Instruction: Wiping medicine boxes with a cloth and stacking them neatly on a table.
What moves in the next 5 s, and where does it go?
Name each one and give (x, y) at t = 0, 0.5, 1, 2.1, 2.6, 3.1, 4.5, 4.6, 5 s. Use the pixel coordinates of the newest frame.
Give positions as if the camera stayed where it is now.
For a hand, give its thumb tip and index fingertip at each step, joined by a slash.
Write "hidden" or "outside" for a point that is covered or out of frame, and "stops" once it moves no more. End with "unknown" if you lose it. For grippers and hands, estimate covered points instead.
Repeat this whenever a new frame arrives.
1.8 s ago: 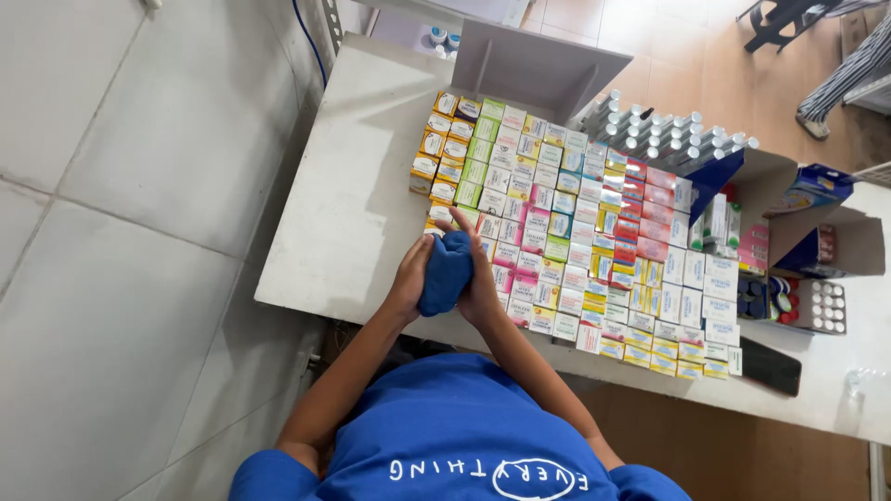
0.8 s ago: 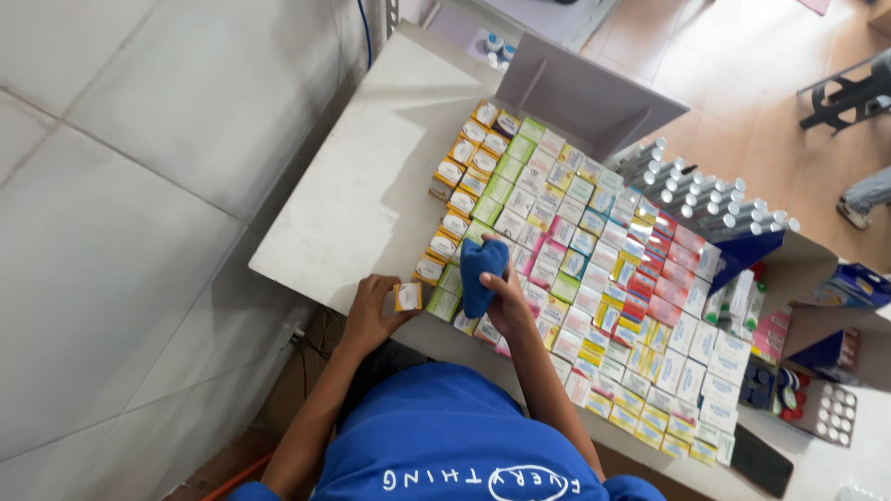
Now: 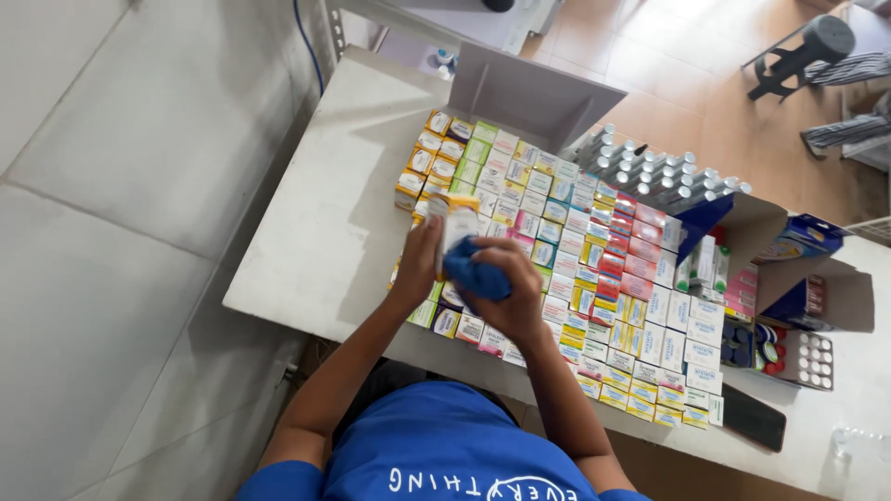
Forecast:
blue cloth: (476, 270) (530, 241) (549, 247) (490, 268) (455, 252) (443, 244) (442, 224) stops
yellow and white medicine box: (454, 227) (476, 260) (493, 277) (441, 280) (404, 288) (393, 277) (334, 105) (333, 108) (330, 113)
left hand: (433, 220)/(452, 241) (471, 249)/(485, 220) (488, 271)/(494, 254) (421, 260)/(435, 253) (401, 266)/(416, 267) (386, 251)/(404, 227) (351, 121)/(321, 107) (352, 123)/(320, 108) (355, 139)/(304, 104)
right hand: (452, 282)/(472, 259) (506, 237)/(536, 220) (519, 243)/(564, 229) (465, 269)/(500, 248) (427, 263)/(470, 239) (417, 249)/(449, 220) (424, 225)/(444, 200) stops

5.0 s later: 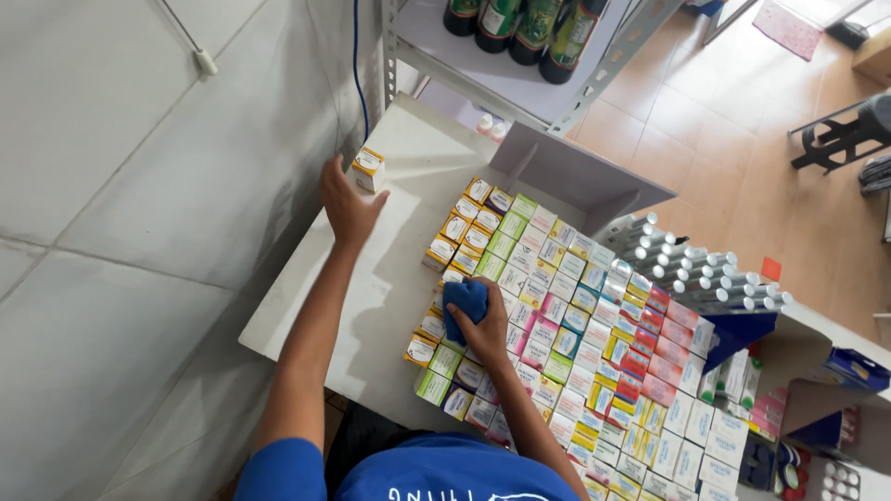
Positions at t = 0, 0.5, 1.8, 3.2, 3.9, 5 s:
blue cloth: (464, 306) (523, 347) (507, 400) (543, 381) (516, 382) (466, 380)
yellow and white medicine box: (419, 351) (417, 363) (457, 398) (482, 379) (487, 331) (411, 370)
left hand: (386, 193)/(341, 156) (434, 400)/(427, 359) (458, 356)/(480, 346) (482, 350)/(496, 351) (465, 308)/(485, 299) (413, 348)/(410, 311)
right hand: (444, 306)/(468, 280) (519, 336)/(535, 335) (482, 399)/(518, 377) (519, 380)/(564, 358) (491, 384)/(534, 359) (434, 381)/(480, 352)

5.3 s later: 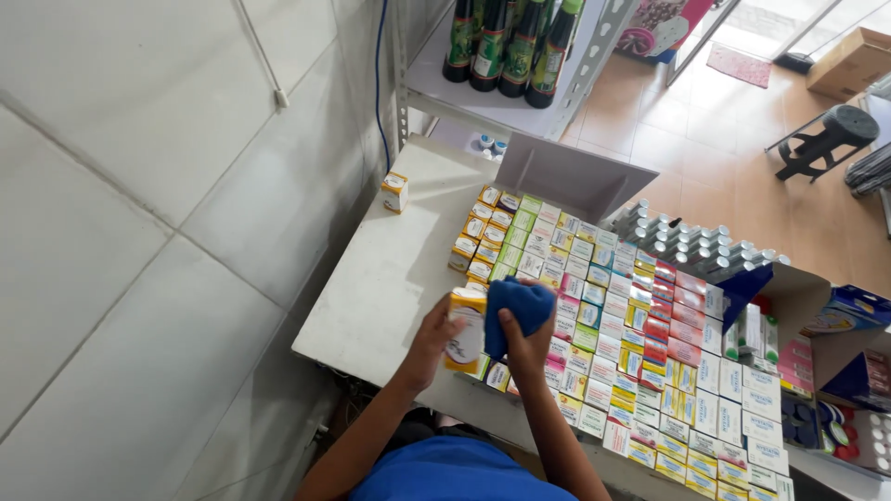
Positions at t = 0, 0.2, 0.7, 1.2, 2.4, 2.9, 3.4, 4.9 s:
blue cloth: (517, 312) (499, 324) (493, 274) (505, 273) (535, 276) (541, 322) (542, 318) (556, 338)
yellow and white medicine box: (465, 330) (451, 311) (406, 238) (392, 202) stops
yellow and white medicine box: (468, 305) (468, 305) (468, 305) (468, 305) (468, 305) (468, 305) (444, 303) (547, 313)
left hand: (464, 320)/(466, 293) (452, 302)/(453, 276) (422, 254)/(401, 225) (391, 219)/(390, 194) (488, 330)/(452, 291) (453, 342)/(464, 304) (448, 310)/(430, 289) (537, 310)/(553, 312)
right hand: (494, 309)/(526, 286) (473, 323)/(503, 296) (475, 279)/(498, 253) (491, 278)/(510, 254) (526, 272)/(540, 270) (528, 315)/(543, 308) (527, 310)/(542, 307) (536, 339)/(564, 314)

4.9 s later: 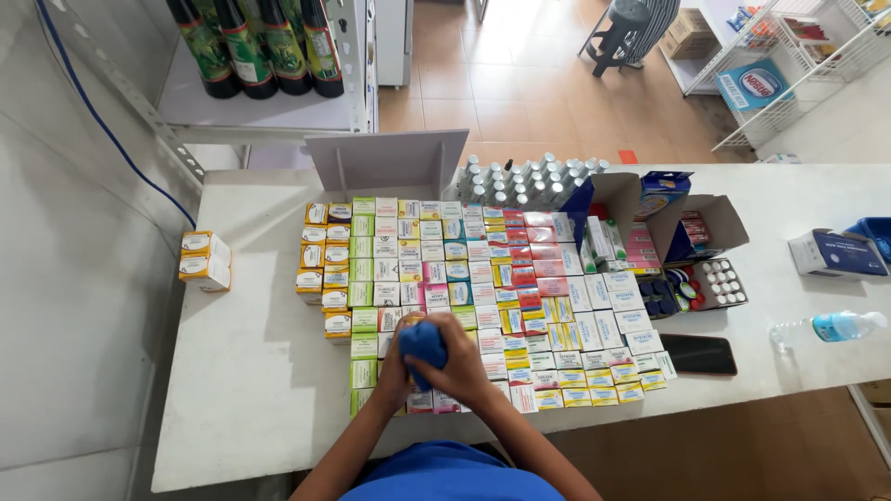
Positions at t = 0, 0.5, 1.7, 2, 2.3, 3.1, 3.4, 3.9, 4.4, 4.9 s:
blue cloth: (422, 349) (402, 368) (424, 314) (413, 349) (397, 355) (388, 316) stops
yellow and white medicine box: (411, 323) (398, 328) (400, 349) (388, 343) (350, 368) (187, 327) (192, 308) (200, 301) (196, 298) (199, 291)
left hand: (403, 321)/(420, 313) (376, 322)/(388, 303) (393, 331)/(403, 326) (372, 326)/(396, 323) (342, 335)/(367, 332) (225, 332)/(192, 313) (231, 320)/(185, 306) (243, 292)/(202, 297) (240, 290)/(204, 294) (333, 370)/(324, 333)
right hand: (404, 360)/(419, 322) (394, 387)/(395, 346) (410, 324)/(429, 284) (401, 363)/(412, 319) (378, 367)/(394, 321) (370, 322)/(388, 290) stops

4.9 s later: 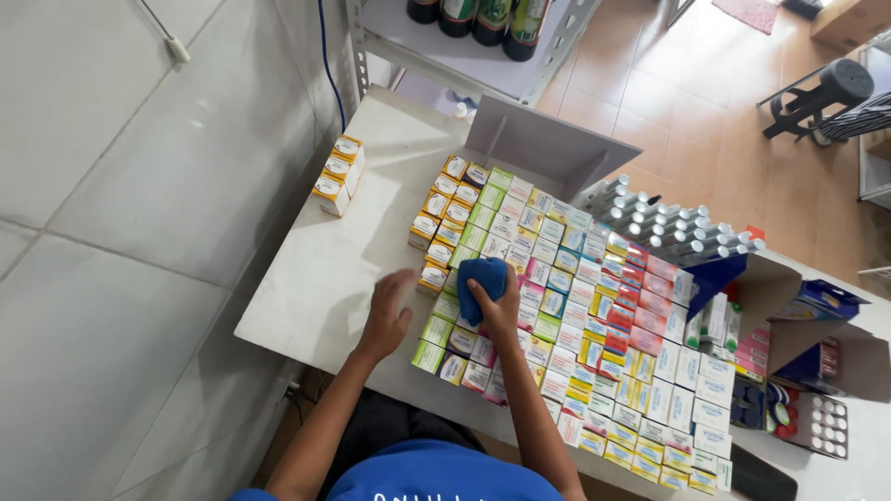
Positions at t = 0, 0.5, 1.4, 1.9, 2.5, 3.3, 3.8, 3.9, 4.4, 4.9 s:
blue cloth: (480, 285) (471, 283) (529, 311) (504, 318) (514, 310) (549, 304) (542, 373) (526, 334) (529, 341) (526, 343)
yellow and white medicine box: (432, 278) (421, 286) (486, 326) (497, 348) (505, 340) (531, 334) hidden hidden hidden (532, 318)
left hand: (406, 310)/(417, 274) (413, 304)/(416, 279) (476, 295)/(488, 297) (478, 275)/(490, 240) (450, 295)/(451, 270) (449, 313)/(466, 273) outside/(688, 425) outside (423, 375)/(449, 328) (494, 357)/(525, 300)
right hand: (464, 283)/(488, 261) (455, 281)/(477, 257) (503, 316)/(538, 275) (489, 327)/(513, 293) (495, 320)/(520, 288) (533, 309)/(566, 281) (535, 349)/(541, 324) (510, 352)/(532, 313) (509, 345)/(539, 313) (509, 345)/(537, 316)

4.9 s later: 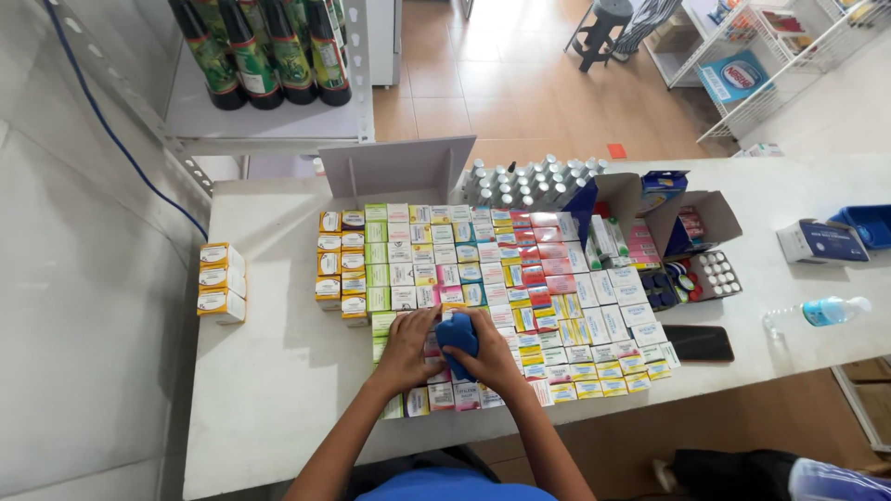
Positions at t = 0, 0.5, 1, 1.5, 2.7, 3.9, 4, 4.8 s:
blue cloth: (457, 341) (452, 342) (445, 318) (442, 321) (484, 285) (452, 311) (458, 301) (463, 315)
yellow and white medicine box: (450, 317) (443, 321) (446, 341) (442, 340) (452, 324) (413, 304) (422, 313) (423, 329)
left hand: (443, 368)/(441, 304) (450, 360)/(441, 300) (456, 357)/(441, 300) (460, 355)/(438, 291) (457, 348)/(449, 286) (437, 323)/(397, 290) (454, 343)/(403, 289) (412, 315)/(427, 312)
right hand: (444, 350)/(453, 313) (445, 354)/(451, 316) (445, 326)/(441, 289) (443, 330)/(438, 302) (471, 282)/(489, 268) (437, 322)/(445, 283) (443, 307)/(451, 272) (452, 327)/(458, 287)

